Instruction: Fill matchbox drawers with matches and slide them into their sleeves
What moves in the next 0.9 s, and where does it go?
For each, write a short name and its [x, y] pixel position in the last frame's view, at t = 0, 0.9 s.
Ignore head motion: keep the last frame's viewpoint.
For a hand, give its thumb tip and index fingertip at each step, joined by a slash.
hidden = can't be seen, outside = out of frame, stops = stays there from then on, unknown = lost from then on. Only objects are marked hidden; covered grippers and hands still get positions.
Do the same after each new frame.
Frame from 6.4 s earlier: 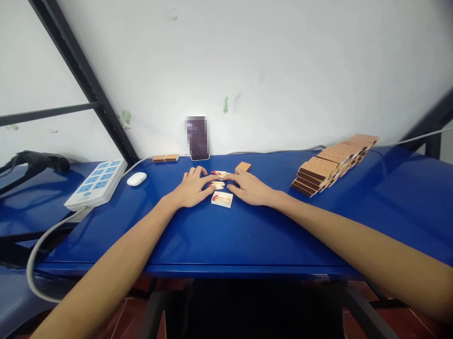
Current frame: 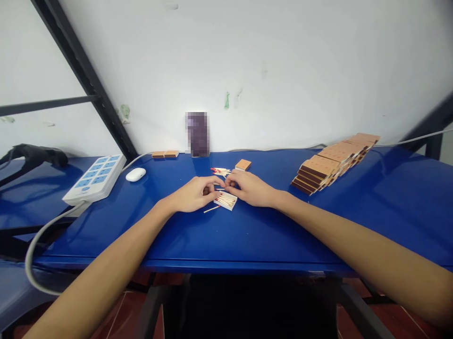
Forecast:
single red-tipped match: [222, 189] [233, 188]
left hand: [222, 195]/[226, 190] [223, 189]/[218, 196]
right hand: [226, 187]/[230, 192] [241, 191]/[243, 195]

